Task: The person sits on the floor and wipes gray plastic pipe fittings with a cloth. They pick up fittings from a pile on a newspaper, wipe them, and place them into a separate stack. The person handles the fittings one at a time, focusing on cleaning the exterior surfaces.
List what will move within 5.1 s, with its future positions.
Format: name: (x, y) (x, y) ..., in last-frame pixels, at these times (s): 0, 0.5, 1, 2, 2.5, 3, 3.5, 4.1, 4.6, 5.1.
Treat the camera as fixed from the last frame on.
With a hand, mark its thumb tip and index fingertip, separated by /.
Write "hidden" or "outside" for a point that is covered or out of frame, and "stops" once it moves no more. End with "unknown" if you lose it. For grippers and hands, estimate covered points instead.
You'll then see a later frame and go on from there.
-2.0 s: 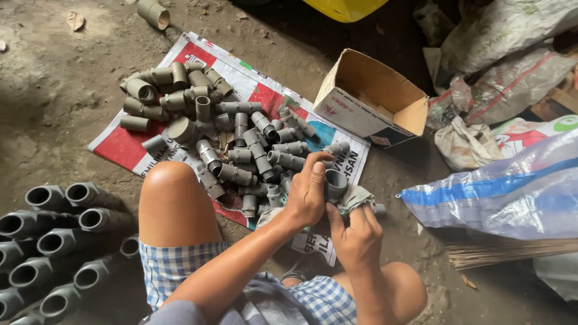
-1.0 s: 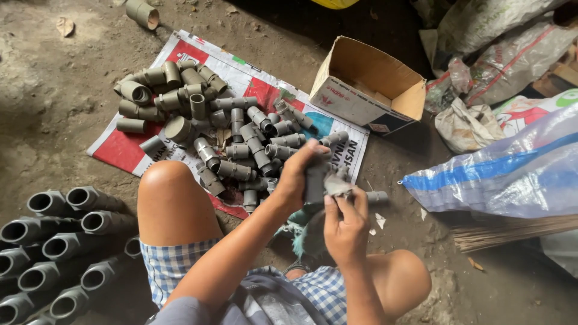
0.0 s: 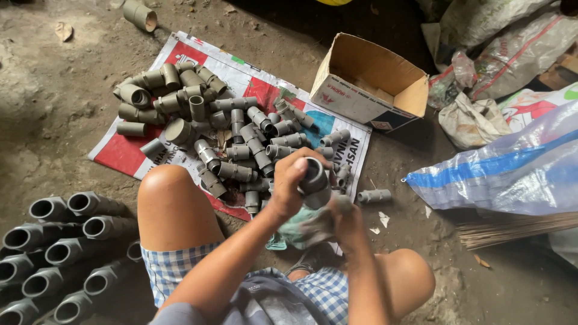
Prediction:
large gray threaded pipe fitting: (314, 181) (330, 190) (327, 196) (337, 202) (320, 190) (320, 199) (334, 198) (332, 202) (331, 193) (313, 180)
light green cloth: (309, 227) (329, 179) (334, 214) (354, 215) (352, 200) (344, 214) (348, 219) (343, 192) (325, 236) (341, 203)
left hand: (312, 164)/(340, 167) (320, 180)/(331, 151) (320, 178)/(337, 153) (345, 217)/(328, 192) (305, 165)/(307, 182) (314, 177)/(312, 192) (333, 189)/(327, 191) (321, 187)/(322, 196) (337, 188)/(331, 182) (297, 167)/(304, 180)
right hand: (334, 207)/(333, 205) (340, 212)/(357, 183) (337, 215)/(338, 185) (356, 181)/(344, 183) (380, 195)/(371, 179) (337, 221)/(349, 192) (370, 212)/(354, 195) (342, 219)/(340, 208) (357, 194)/(345, 190) (379, 173)/(357, 176)

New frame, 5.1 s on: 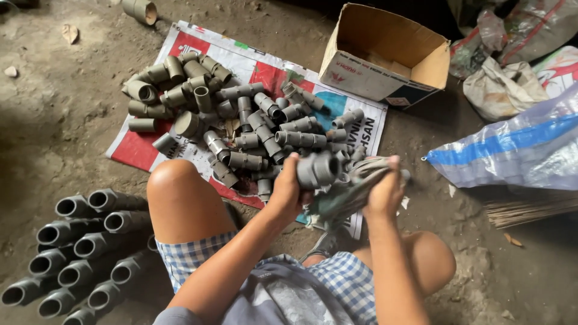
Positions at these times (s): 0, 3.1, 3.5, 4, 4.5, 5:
large gray threaded pipe fitting: (318, 170) (139, 242) (141, 247) stops
light green cloth: (350, 191) (385, 185) (348, 207) (352, 208) (353, 204) (349, 203)
left hand: (302, 156)/(310, 169) (154, 232)/(153, 223) (213, 149)/(211, 133) (277, 181)/(288, 176) (283, 169)/(288, 166) (268, 162)/(273, 157)
right hand: (389, 158)/(366, 162) (428, 165)/(413, 144) (375, 191)/(376, 181) (377, 192)/(377, 182) (373, 183)/(377, 178) (370, 182)/(378, 178)

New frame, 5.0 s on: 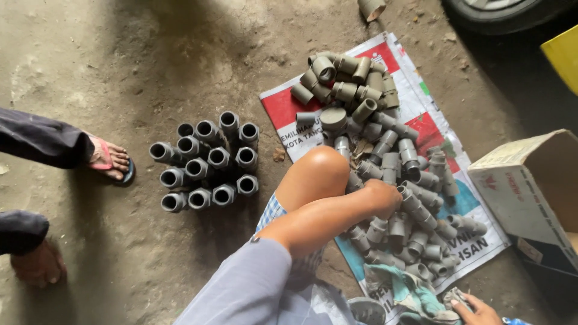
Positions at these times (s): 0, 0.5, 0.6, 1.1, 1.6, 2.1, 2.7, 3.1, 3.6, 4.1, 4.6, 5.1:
light green cloth: (411, 292) (411, 287) (411, 291) (414, 292) (418, 300) stops
left hand: (391, 208)/(395, 205) (286, 148)/(265, 120) (283, 150)/(262, 124) (280, 152)/(267, 126) (391, 144)/(388, 125) (377, 228)/(382, 224) (372, 224)/(375, 224) (372, 227)/(374, 225) (358, 164)/(361, 144) (255, 158)/(251, 158) (251, 158)/(250, 150) (250, 162)/(249, 152)
right hand: (452, 296)/(459, 297) (461, 287)/(462, 288) (457, 293)/(457, 294) (457, 298)/(460, 299) stops

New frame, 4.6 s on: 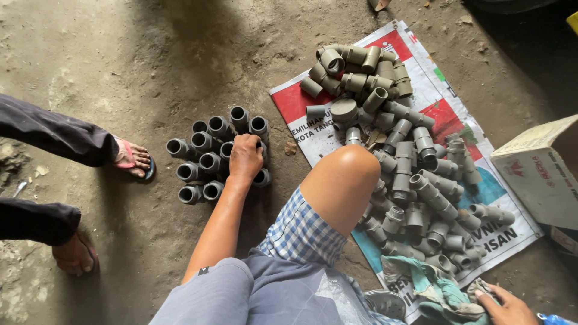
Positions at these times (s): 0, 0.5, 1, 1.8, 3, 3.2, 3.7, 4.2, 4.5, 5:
light green cloth: (438, 288) (436, 288) (438, 288) (436, 291) (454, 282) (470, 279) (483, 299) (487, 271) outside outside
left hand: (260, 149)/(258, 141) (258, 153)/(257, 143) (261, 152)/(256, 141) (251, 146)/(257, 126) (428, 196)/(430, 178) (469, 308)/(455, 284) (464, 299)/(463, 287) (529, 239)/(517, 240) (542, 230)/(532, 223) (345, 239)/(340, 236)
right hand: (476, 287)/(484, 287) (475, 286)/(484, 285) (475, 286)/(485, 285) (477, 289)/(485, 287) (496, 286)/(498, 273) (488, 290)/(497, 273) (470, 314)/(499, 286) (502, 319)/(506, 308) outside outside

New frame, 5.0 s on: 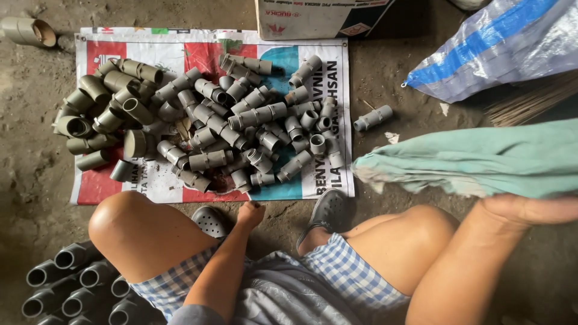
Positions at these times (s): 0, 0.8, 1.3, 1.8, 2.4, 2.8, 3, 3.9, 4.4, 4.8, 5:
light green cloth: (474, 162) (472, 139) (453, 147) (474, 153) (368, 201) (354, 193) (379, 193) (413, 165) (386, 164) (404, 147) (421, 149)
long gray pipe fitting: (257, 116) (257, 116) (257, 116) (257, 116) (257, 116) (257, 116) (257, 116) (262, 115) (294, 88) (370, 92) (367, 95)
left hand: (265, 205)/(262, 206) (269, 206)/(267, 207) (270, 206)/(267, 206) (267, 179)/(250, 158) (252, 139)/(244, 116) (248, 139)/(245, 115) (245, 141)/(231, 119) (251, 120)/(248, 118) (264, 98)/(265, 98) (326, 106)/(329, 107) (321, 109)/(324, 111)
right hand: (560, 148)/(520, 105) (551, 144)/(539, 158) (560, 143)/(553, 134) (572, 150)/(560, 119) (393, 181)/(385, 164) (370, 198)/(367, 165) (407, 172)/(442, 127) (462, 137)/(527, 100) (401, 140)/(440, 86) (489, 107)/(573, 63) (509, 116)/(575, 70)

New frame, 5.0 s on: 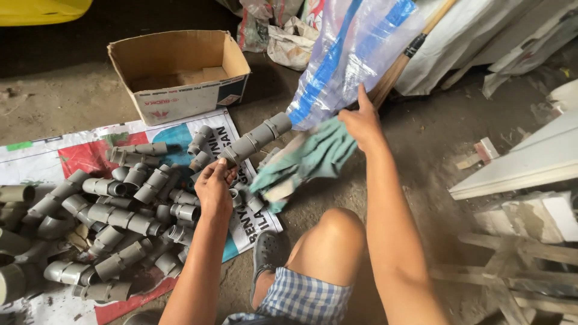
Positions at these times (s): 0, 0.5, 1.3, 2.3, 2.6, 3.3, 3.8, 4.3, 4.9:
light green cloth: (305, 161) (316, 202) (296, 206) (289, 203) (287, 206) (289, 205) (287, 208) (290, 206) (297, 201)
long gray pipe fitting: (255, 139) (181, 170) (166, 193) stops
short gray pipe fitting: (166, 263) (166, 263) (166, 263) hidden hidden hidden (169, 264) (174, 264) (172, 248)
brownish gray pipe coupling: (124, 259) (124, 259) (124, 259) (139, 244) (150, 240) (158, 237) stops
left hand: (222, 159)/(225, 160) (153, 190)/(153, 192) (153, 274)/(138, 279) (157, 245)/(144, 246) (168, 245)/(153, 242) (163, 251)/(151, 250) (183, 260)/(164, 277) (182, 271)/(169, 280) (171, 250)/(166, 260)
right hand: (340, 121)/(356, 88) (335, 191)/(329, 173) (310, 186)/(302, 173) (304, 184)/(298, 175) (304, 186)/(297, 177) (305, 186)/(299, 177) (305, 186)/(301, 177) (309, 192)/(311, 173) (321, 175)/(313, 161)

